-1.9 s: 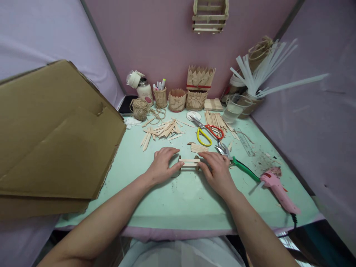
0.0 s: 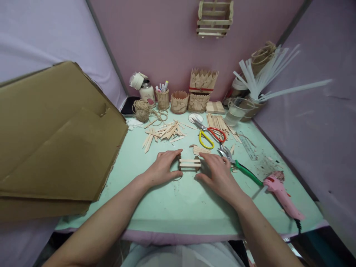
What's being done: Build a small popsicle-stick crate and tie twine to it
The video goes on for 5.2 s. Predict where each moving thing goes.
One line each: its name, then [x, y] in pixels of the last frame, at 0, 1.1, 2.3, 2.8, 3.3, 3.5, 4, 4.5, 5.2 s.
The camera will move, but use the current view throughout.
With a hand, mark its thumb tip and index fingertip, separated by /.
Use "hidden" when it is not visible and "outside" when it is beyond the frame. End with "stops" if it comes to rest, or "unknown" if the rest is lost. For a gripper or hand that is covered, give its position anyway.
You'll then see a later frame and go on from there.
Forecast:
single popsicle stick: hidden [202, 152] [190, 171] [191, 173] [189, 169] [188, 167] stops
left hand: [182, 173]/[184, 150] [181, 171]/[183, 151] [180, 171]/[182, 173] [180, 176]/[178, 161] [185, 178]/[186, 149] [186, 175]/[186, 151] stops
right hand: [200, 170]/[198, 155] [212, 154]/[210, 157] [200, 171]/[198, 168] [198, 171]/[195, 172] [196, 169]/[192, 169] [196, 168]/[192, 168] [196, 167]/[191, 167] [195, 167]/[191, 167] [201, 166]/[202, 166]

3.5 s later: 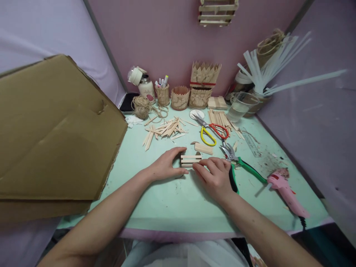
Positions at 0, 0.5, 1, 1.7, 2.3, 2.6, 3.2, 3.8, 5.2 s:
single popsicle stick: [190, 165] [190, 165] [190, 164] [192, 164] [192, 164] [192, 164] [192, 164] [191, 164] [199, 190]
left hand: [188, 173]/[188, 149] [187, 166]/[189, 151] [187, 165]/[189, 151] unknown
right hand: [199, 166]/[194, 166] [198, 165]/[193, 165] [197, 165]/[193, 165] [203, 164]/[205, 164] [203, 163]/[204, 167] [202, 164]/[204, 167] [203, 164]/[204, 165] [199, 164]/[197, 165] [257, 185]/[258, 175]

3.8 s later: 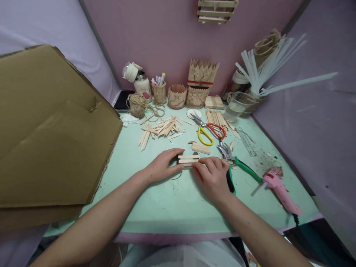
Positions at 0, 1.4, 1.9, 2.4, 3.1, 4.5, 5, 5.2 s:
single popsicle stick: [189, 165] [197, 191] [183, 178] [190, 187] [191, 191] [192, 191] [179, 175] [180, 176]
pink hot glue gun: [280, 191] [280, 191] [276, 184] [274, 191] [233, 198] [233, 197] [234, 205] [230, 203]
left hand: [184, 166]/[186, 151] [199, 191]/[202, 191] [187, 179]/[184, 174] [194, 189]/[191, 185] [195, 193]/[192, 189] [196, 193]/[192, 189] [182, 174]/[180, 172] [184, 176]/[182, 174]
right hand: [196, 164]/[194, 166] [255, 185]/[255, 175] [267, 183]/[275, 189] [262, 206]/[249, 194] [240, 210]/[229, 214] [238, 211]/[230, 217] [241, 219]/[233, 218] [238, 217]/[232, 223]

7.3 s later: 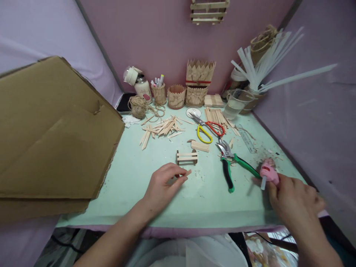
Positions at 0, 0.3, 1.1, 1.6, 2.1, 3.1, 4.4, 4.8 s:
single popsicle stick: [185, 174] [192, 174] [191, 169] [190, 166] [189, 164] [187, 159] stops
pink hot glue gun: [269, 174] [269, 179] [272, 182] stops
left hand: [186, 176]/[189, 175] [187, 175]/[190, 176] [191, 178]/[197, 168] [178, 168]/[180, 145] [180, 165]/[182, 149] stops
right hand: [268, 180]/[272, 179] [253, 181]/[259, 168] [197, 175]/[195, 177] [198, 164]/[196, 166] [196, 162]/[195, 163] [193, 158]/[191, 160] [194, 158]/[192, 157] [200, 157]/[200, 156]

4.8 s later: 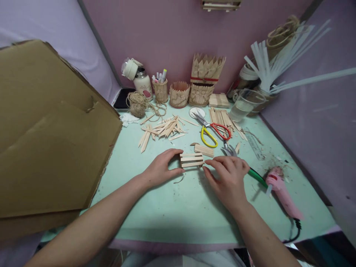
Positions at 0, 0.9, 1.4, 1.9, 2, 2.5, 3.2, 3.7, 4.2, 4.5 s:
right hand: [206, 164]/[206, 163] [196, 164]/[195, 165] [195, 164]/[194, 165] [195, 164]/[194, 166] [195, 164]/[195, 166] [203, 164]/[207, 154] [204, 160]/[200, 149] [202, 164]/[199, 151] stops

